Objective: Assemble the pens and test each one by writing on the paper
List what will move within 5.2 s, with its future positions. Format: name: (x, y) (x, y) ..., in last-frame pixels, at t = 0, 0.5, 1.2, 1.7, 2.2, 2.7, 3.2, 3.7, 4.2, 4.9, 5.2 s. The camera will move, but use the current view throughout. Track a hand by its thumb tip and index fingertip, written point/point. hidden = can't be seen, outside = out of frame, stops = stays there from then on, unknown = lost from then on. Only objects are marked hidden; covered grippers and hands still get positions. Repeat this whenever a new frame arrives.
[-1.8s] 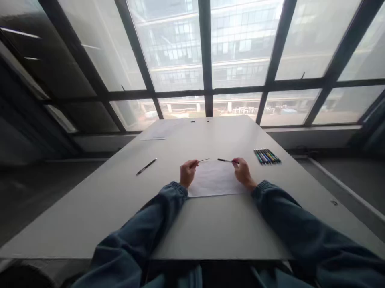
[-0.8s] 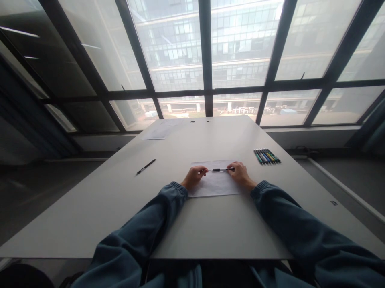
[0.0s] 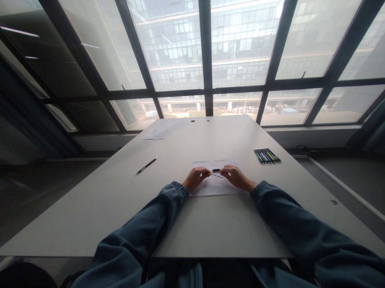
thin pen refill: (215, 175) (217, 172) (223, 172) (222, 172) (222, 172) (223, 172) (221, 173) (221, 173) (221, 173) (222, 172) (221, 168)
left hand: (211, 174)/(211, 175) (210, 172)/(210, 173) (207, 173)/(208, 173) (206, 169)/(207, 170) (207, 173)/(208, 173) (208, 173)/(209, 173) (203, 164)/(205, 163) (193, 159)/(197, 162) (203, 167)/(203, 168) (204, 172)/(204, 172) (204, 166)/(203, 167)
right hand: (221, 173)/(219, 175) (223, 171)/(221, 174) (226, 170)/(224, 172) (225, 170)/(223, 172) (225, 170)/(224, 172) (225, 171)/(224, 172) (225, 172)/(224, 173) (228, 166)/(227, 170) (226, 169)/(225, 171) (225, 172)/(225, 174) (226, 168)/(225, 171)

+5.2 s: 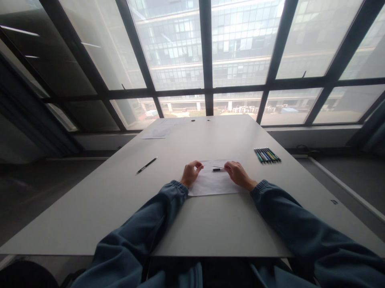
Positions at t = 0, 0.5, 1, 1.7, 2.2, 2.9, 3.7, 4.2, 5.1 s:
thin pen refill: (221, 167) (218, 169) (218, 170) (216, 173) (216, 174) (218, 167) (218, 164) (218, 164) (218, 168)
small pen tip cone: hidden hidden hidden hidden hidden (197, 179) (202, 166) (204, 162) (210, 168)
left hand: (204, 166)/(203, 167) (210, 171)/(209, 171) (210, 170)/(209, 171) (212, 175)/(213, 175) (213, 176)/(213, 175) (200, 180)/(199, 175) (203, 168)/(203, 167) (205, 160)/(205, 158) (211, 170)/(211, 168)
right hand: (225, 168)/(225, 170) (223, 169)/(223, 172) (223, 169)/(223, 172) (220, 175)/(219, 176) (219, 175)/(220, 178) (223, 168)/(224, 172) stops

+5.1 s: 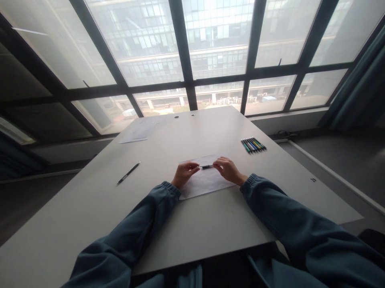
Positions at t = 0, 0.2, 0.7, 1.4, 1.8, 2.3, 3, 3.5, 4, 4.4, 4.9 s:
clear pen barrel with black grip: (209, 166) (209, 166) (209, 166) (209, 166) (210, 165) (211, 165) (221, 157) (216, 161) (210, 164) stops
thin pen refill: (207, 166) (206, 166) (205, 168) (201, 164) (203, 163) (205, 166) (197, 162) (202, 163) hidden hidden hidden
left hand: (200, 169)/(199, 166) (201, 170)/(201, 167) (202, 171)/(203, 171) (197, 165)/(197, 167) (197, 166)/(197, 166) (199, 169)/(199, 168) (194, 163)/(194, 165) (197, 166)/(197, 166) (201, 167)/(202, 168) stops
right hand: (213, 165)/(213, 168) (212, 167)/(212, 169) (209, 169)/(210, 173) (214, 166)/(211, 162) (214, 165)/(212, 164) (214, 165)/(215, 165) (223, 158)/(221, 158) (219, 160)/(218, 161) (214, 165)/(213, 166) stops

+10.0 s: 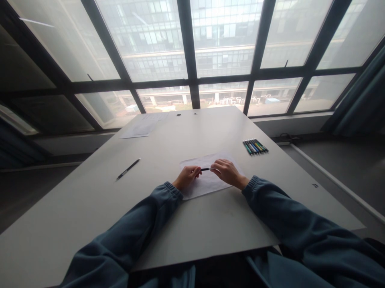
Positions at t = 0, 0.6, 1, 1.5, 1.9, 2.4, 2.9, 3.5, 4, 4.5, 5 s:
clear pen barrel with black grip: (209, 169) (209, 169) (209, 169) (207, 165) (221, 152) (235, 151) (234, 151) (239, 149) (242, 147) stops
left hand: (201, 167)/(202, 175) (203, 171)/(199, 177) (201, 170)/(201, 172) (197, 164)/(197, 170) (195, 163)/(198, 165) (197, 165)/(199, 168) stops
right hand: (212, 170)/(212, 170) (211, 171)/(213, 172) (211, 171)/(212, 171) (212, 168)/(211, 166) (224, 154)/(224, 155) (236, 152)/(237, 151) (235, 152)/(236, 153) (241, 150)/(242, 152) (244, 150)/(245, 150) stops

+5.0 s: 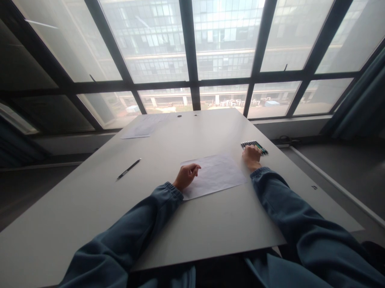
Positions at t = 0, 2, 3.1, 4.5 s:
black pen: (129, 169) (125, 174) (196, 151) (208, 157)
left hand: (199, 167)/(201, 170) (139, 164)/(142, 161) (190, 153)/(184, 153) (196, 160)/(196, 158)
right hand: (246, 150)/(246, 151) (221, 161)/(222, 166) (221, 156)/(219, 153) (220, 156)/(221, 156)

